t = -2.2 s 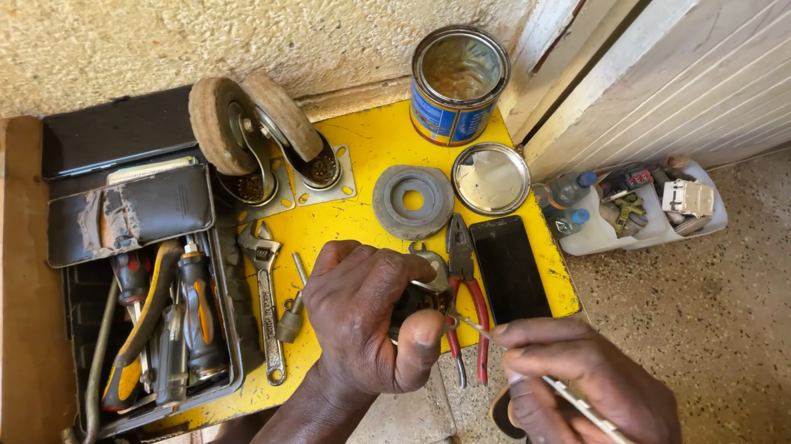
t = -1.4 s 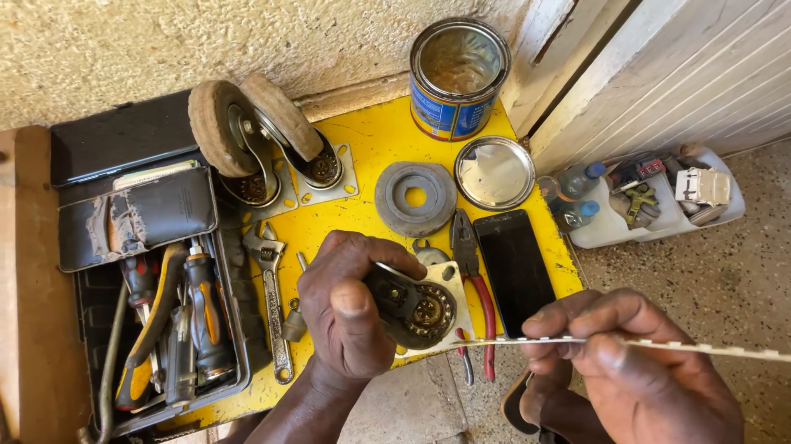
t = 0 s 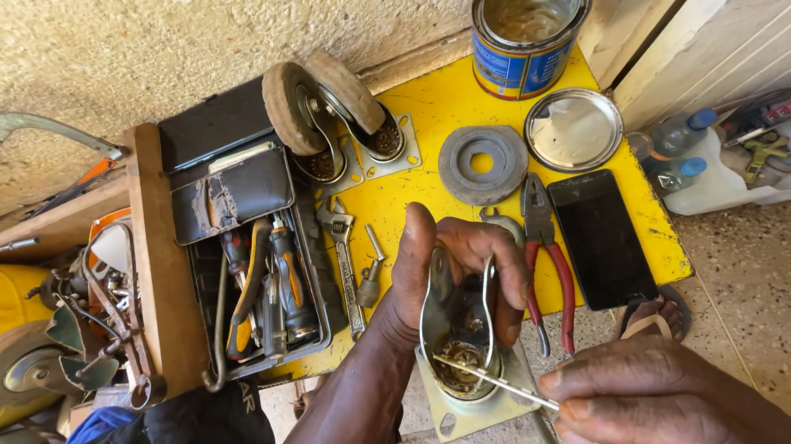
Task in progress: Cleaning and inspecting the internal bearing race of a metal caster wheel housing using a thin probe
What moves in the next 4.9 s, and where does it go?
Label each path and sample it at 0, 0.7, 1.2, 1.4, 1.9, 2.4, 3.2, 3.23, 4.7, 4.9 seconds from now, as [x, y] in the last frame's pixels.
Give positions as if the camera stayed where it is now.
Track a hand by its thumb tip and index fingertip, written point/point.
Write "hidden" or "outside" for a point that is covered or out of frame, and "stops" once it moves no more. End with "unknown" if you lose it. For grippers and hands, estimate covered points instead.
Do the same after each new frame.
metal caster housing without wheel: [463, 355] [467, 351] [473, 349] [479, 338] [485, 296] [504, 282] [502, 281] [503, 281] stops
thin white LED strip probe: [525, 393] [525, 387] [577, 391] [595, 385] [681, 349] [646, 360] [627, 361] [629, 361] [729, 327] [729, 325]
left hand: [415, 212]/[516, 297] [418, 216]/[516, 294] [441, 222]/[514, 288] [441, 223]/[513, 277] [448, 241]/[490, 256] [487, 265]/[504, 255] [480, 269]/[501, 256] [479, 269]/[501, 256] [464, 279]/[505, 263] [466, 278]/[504, 259]
right hand: outside/[573, 408] [543, 427]/[545, 382] [542, 401]/[528, 361] [567, 396]/[549, 361] [604, 361]/[625, 329] [593, 344]/[591, 330] [584, 349]/[580, 336] [584, 350]/[581, 336] [625, 318]/[616, 299] [643, 317]/[620, 300]

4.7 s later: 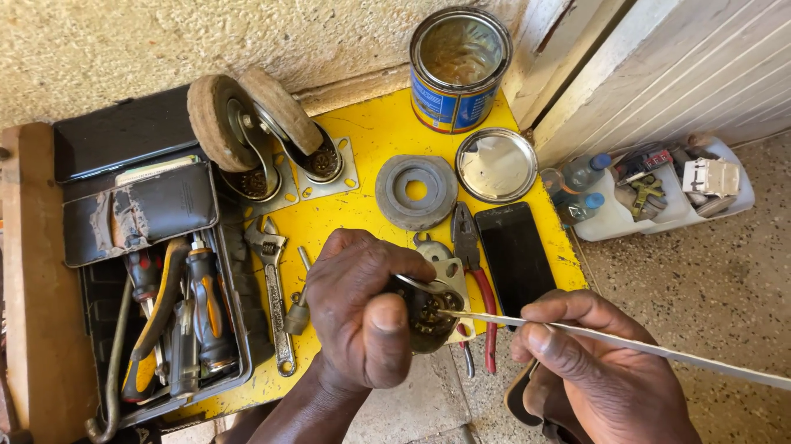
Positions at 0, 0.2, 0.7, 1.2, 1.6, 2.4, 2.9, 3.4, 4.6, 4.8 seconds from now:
metal caster housing without wheel: [433, 311] [431, 306] [429, 303] [428, 304] [426, 303] [417, 304] [409, 298] [429, 302] [416, 306] [425, 294]
thin white LED strip probe: [618, 342] [617, 340] [605, 360] [589, 370] [603, 343] [604, 342] [592, 359] [571, 360] [582, 352] [578, 360]
left hand: [387, 303]/[431, 286] [389, 302]/[430, 282] [405, 316]/[435, 286] [404, 317]/[436, 285] [400, 317]/[434, 285] [375, 247]/[417, 257] [353, 234]/[404, 253] [404, 266]/[426, 280] [380, 281]/[422, 273] [403, 303]/[432, 287]
right hand: [538, 336]/[531, 318] [553, 335]/[535, 319] [528, 350]/[520, 334] [518, 359]/[511, 337] [544, 345]/[533, 322] [544, 338]/[518, 324] [530, 360]/[508, 334] stops

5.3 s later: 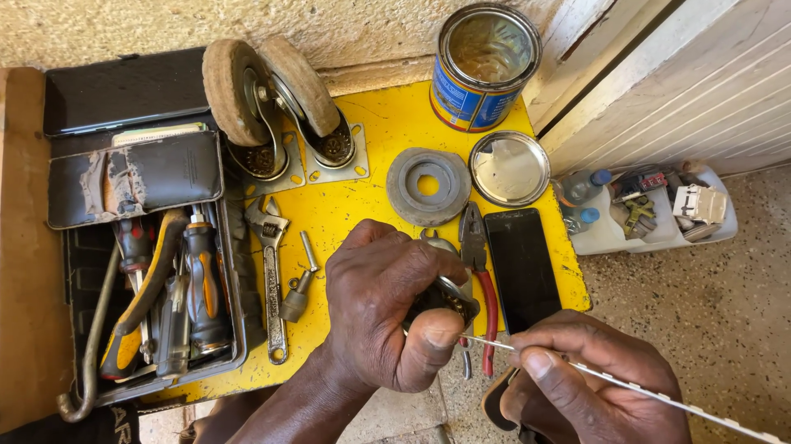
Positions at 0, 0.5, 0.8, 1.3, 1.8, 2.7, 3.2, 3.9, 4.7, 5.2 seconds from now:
metal caster housing without wheel: [450, 300] [451, 310] [453, 317] [462, 317] [464, 315] [435, 306] [432, 306] [430, 301] [431, 300] [422, 293]
thin white LED strip probe: [618, 382] [627, 369] [621, 364] [624, 367] [624, 383] [569, 372] [537, 386] [551, 385] [618, 348] [538, 381]
left hand: [451, 328]/[460, 284] [425, 307]/[455, 287] [425, 318]/[456, 297] [438, 323]/[460, 300] [445, 312]/[463, 295] [405, 216]/[403, 262] [408, 221]/[402, 264] [410, 219]/[407, 259] [400, 212]/[399, 260] [382, 204]/[375, 255]
right hand: [533, 361]/[505, 350] [556, 370]/[531, 354] [554, 368]/[528, 360] [547, 370]/[521, 361] [553, 383]/[527, 378] [519, 367]/[508, 329] [497, 380]/[491, 351] [519, 373]/[505, 355] [555, 329]/[534, 312] [502, 375]/[492, 349]

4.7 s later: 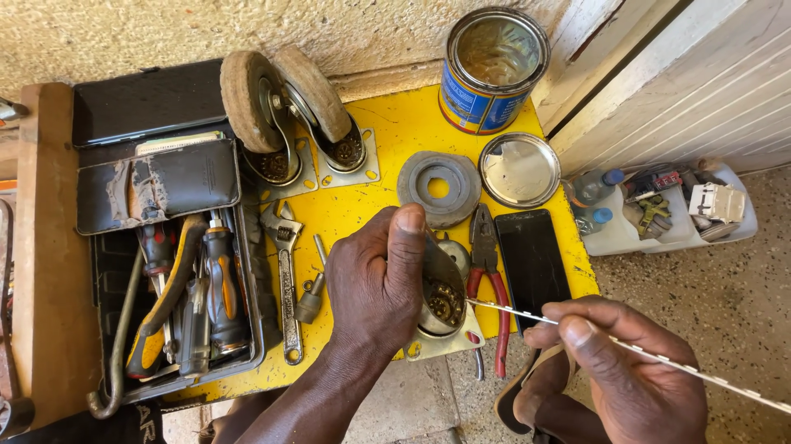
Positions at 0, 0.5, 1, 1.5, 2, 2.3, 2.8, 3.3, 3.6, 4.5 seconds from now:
metal caster housing without wheel: [441, 300] [432, 292] [445, 305] [448, 305] [452, 303] [463, 312] [464, 318] [469, 318] [464, 317] [456, 314]
thin white LED strip probe: [630, 347] [549, 378] [547, 373] [548, 376] [637, 348] [633, 370] [611, 376] [621, 375] [621, 371] [619, 390]
left hand: [410, 213]/[410, 261] [392, 206]/[386, 256] [429, 237]/[429, 260] [432, 240]/[432, 259] [414, 296]/[446, 272] [420, 345]/[457, 283] [416, 355]/[461, 290] [423, 350]/[462, 290] [428, 355]/[462, 291] [449, 352]/[473, 290]
right hand: [566, 327]/[545, 312] [513, 373]/[502, 348] [507, 365]/[498, 332] [505, 363]/[500, 334] [589, 339]/[568, 329] [583, 368]/[561, 350] [548, 380]/[523, 358] [569, 372]/[547, 366] [573, 373]/[551, 367] [565, 386]/[549, 375]

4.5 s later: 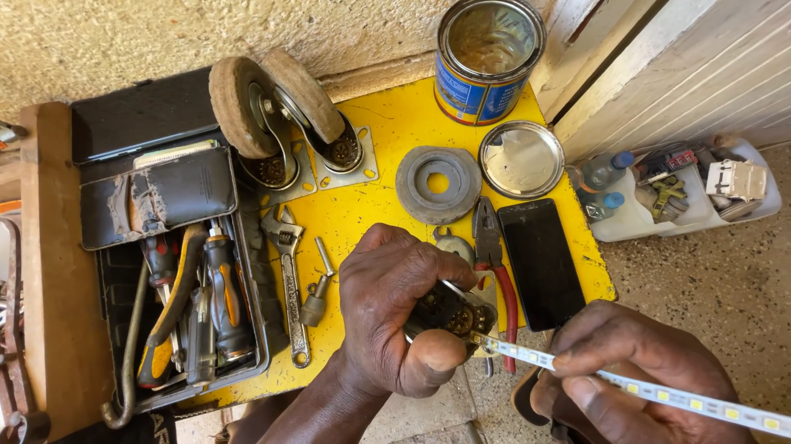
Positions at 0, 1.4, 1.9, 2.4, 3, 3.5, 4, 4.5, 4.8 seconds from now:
metal caster housing without wheel: [452, 316] [455, 316] [460, 313] [462, 312] [452, 308] [448, 306] [442, 302] stops
thin white LED strip probe: [630, 386] [633, 391] [623, 394] [643, 357] [641, 357] [643, 359] [639, 360] [630, 353] [621, 346]
left hand: [441, 359]/[473, 289] [477, 370]/[478, 290] [452, 361]/[473, 284] [413, 350]/[457, 289] [390, 322]/[446, 276] [388, 314]/[441, 274] [392, 284]/[439, 261] [399, 255]/[433, 253] [410, 247]/[430, 258]
right hand: [573, 383]/[557, 372] [540, 365]/[532, 352] [537, 365]/[527, 355] [586, 355]/[555, 344] [582, 358]/[557, 345] [599, 364]/[579, 355] [595, 366]/[577, 353] [574, 362]/[564, 341] [562, 348]/[558, 329]

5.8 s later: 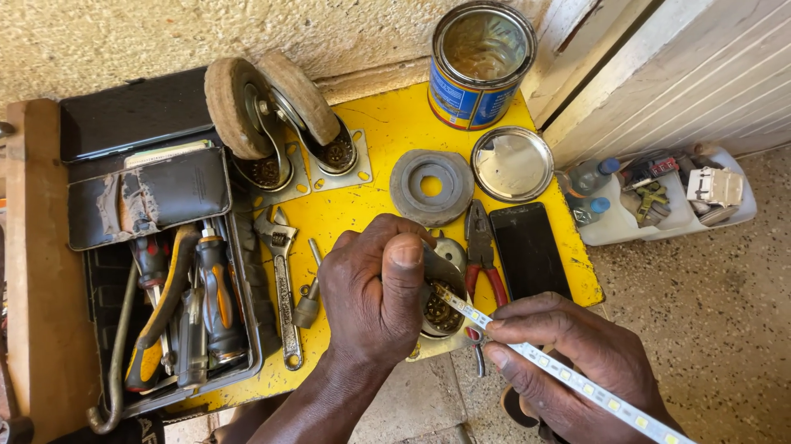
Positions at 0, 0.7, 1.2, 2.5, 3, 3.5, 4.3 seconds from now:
metal caster housing without wheel: [441, 303] [438, 299] [441, 301] [446, 294] [439, 307] [452, 327] [461, 325]
thin white LED strip probe: [565, 375] [574, 370] [562, 377] [617, 357] [632, 332] [604, 368] [557, 392]
left hand: [409, 245]/[421, 264] [400, 243]/[426, 251] [412, 240]/[429, 256] [426, 252]/[431, 254] [378, 271]/[436, 260] [351, 283]/[441, 276] [354, 302]/[448, 285]
right hand: [494, 357]/[487, 331] [501, 351]/[500, 329] [493, 355]/[492, 332] [536, 337]/[535, 329] [587, 335]/[559, 320] [568, 365]/[531, 353] [534, 401]/[506, 379]

